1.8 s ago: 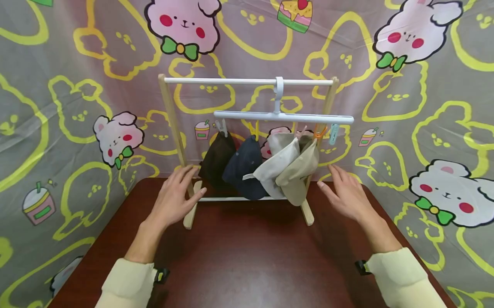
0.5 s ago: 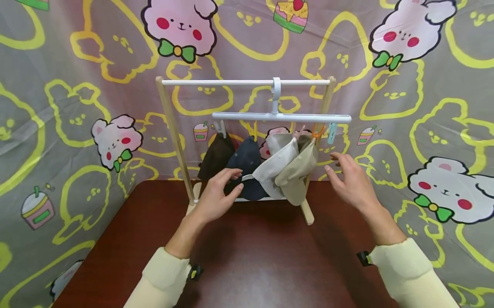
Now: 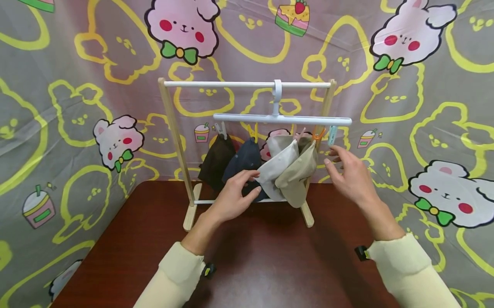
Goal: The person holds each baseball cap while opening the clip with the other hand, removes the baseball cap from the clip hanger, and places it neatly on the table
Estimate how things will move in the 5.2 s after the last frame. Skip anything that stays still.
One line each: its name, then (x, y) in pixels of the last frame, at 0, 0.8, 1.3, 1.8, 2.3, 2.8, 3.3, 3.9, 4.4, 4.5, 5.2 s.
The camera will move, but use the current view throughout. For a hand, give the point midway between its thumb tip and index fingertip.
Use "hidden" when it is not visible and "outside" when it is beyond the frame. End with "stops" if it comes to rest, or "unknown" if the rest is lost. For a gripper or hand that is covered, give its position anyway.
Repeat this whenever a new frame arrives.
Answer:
beige baseball cap: (297, 175) (297, 175) (297, 175) (297, 176) (299, 179) (298, 183) (292, 182) (290, 181) (289, 183) (289, 184) (285, 195)
left hand: (260, 182) (283, 182) (282, 181) (285, 175) (285, 181) (284, 182) (277, 176) (274, 178) (272, 180) (272, 180) (267, 189)
right hand: (327, 154) (320, 136) (317, 134) (319, 133) (314, 140) (311, 139) (313, 141) (309, 140) stops

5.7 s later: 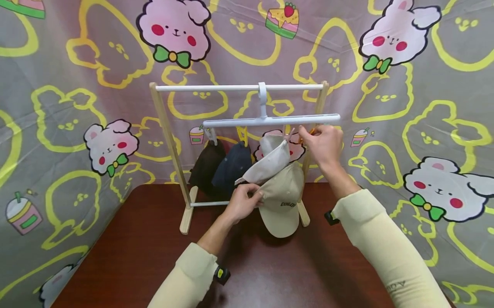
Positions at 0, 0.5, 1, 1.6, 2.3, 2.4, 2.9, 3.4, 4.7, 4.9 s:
beige baseball cap: (281, 198) (291, 206) (296, 216) (297, 226) (294, 233) stops
left hand: (264, 194) (272, 200) (277, 211) (277, 228) (265, 235) (263, 233) (255, 197) (248, 171) (253, 172) (253, 173)
right hand: (306, 135) (305, 132) (307, 127) (306, 129) (307, 131) (307, 132) (306, 134) (307, 134) (293, 134) (293, 133)

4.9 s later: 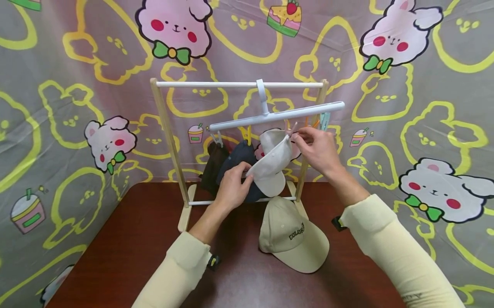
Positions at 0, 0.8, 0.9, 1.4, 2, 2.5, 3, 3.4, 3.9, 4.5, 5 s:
white baseball cap: (272, 163) (272, 163) (272, 163) (271, 164) (266, 170) (256, 190) (252, 198) (251, 204) (244, 212) (245, 218) (246, 217)
left hand: (253, 173) (254, 173) (254, 174) (254, 176) (247, 176) (237, 184) (227, 198) (226, 214) (223, 233) (222, 239) (213, 189)
right hand: (294, 133) (288, 131) (288, 132) (286, 131) (287, 133) stops

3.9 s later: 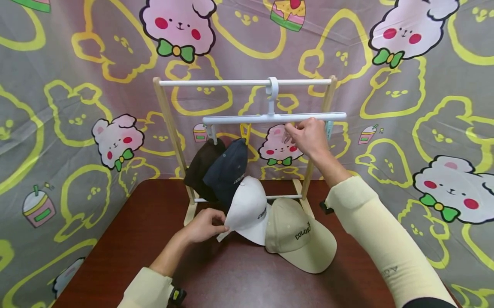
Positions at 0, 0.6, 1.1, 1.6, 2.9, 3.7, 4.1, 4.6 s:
pale blue clip hanger: (273, 118) (274, 118) (275, 118) (275, 117) (276, 111) (279, 111) stops
left hand: (227, 230) (226, 236) (217, 187) (220, 170) (218, 166) (227, 168) (221, 165) (204, 174)
right hand: (292, 134) (291, 134) (291, 133) (291, 133) (262, 136) (249, 133) (251, 131) (254, 132)

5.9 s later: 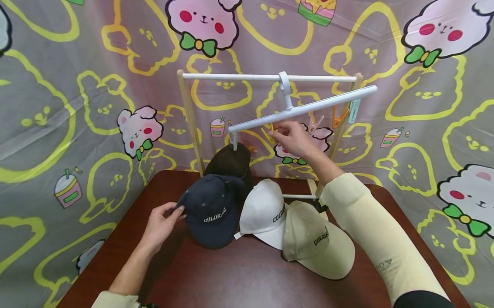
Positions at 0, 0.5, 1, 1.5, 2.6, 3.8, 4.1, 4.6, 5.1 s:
navy baseball cap: (211, 210) (201, 230) (200, 234) stops
dark brown baseball cap: (230, 163) (230, 163) (230, 163) (230, 163) (235, 173) (216, 167) (213, 168) (209, 173) (209, 182)
pale blue clip hanger: (298, 110) (298, 110) (300, 110) (302, 110) (305, 110) (309, 114) (311, 115) (317, 114) (320, 114)
left hand: (185, 209) (169, 232) (185, 196) (214, 173) (220, 173) (226, 166) (224, 167) (210, 164) (204, 174)
right hand: (270, 133) (270, 133) (272, 134) (273, 134) (275, 134) (244, 139) (244, 137) (250, 137) (249, 135)

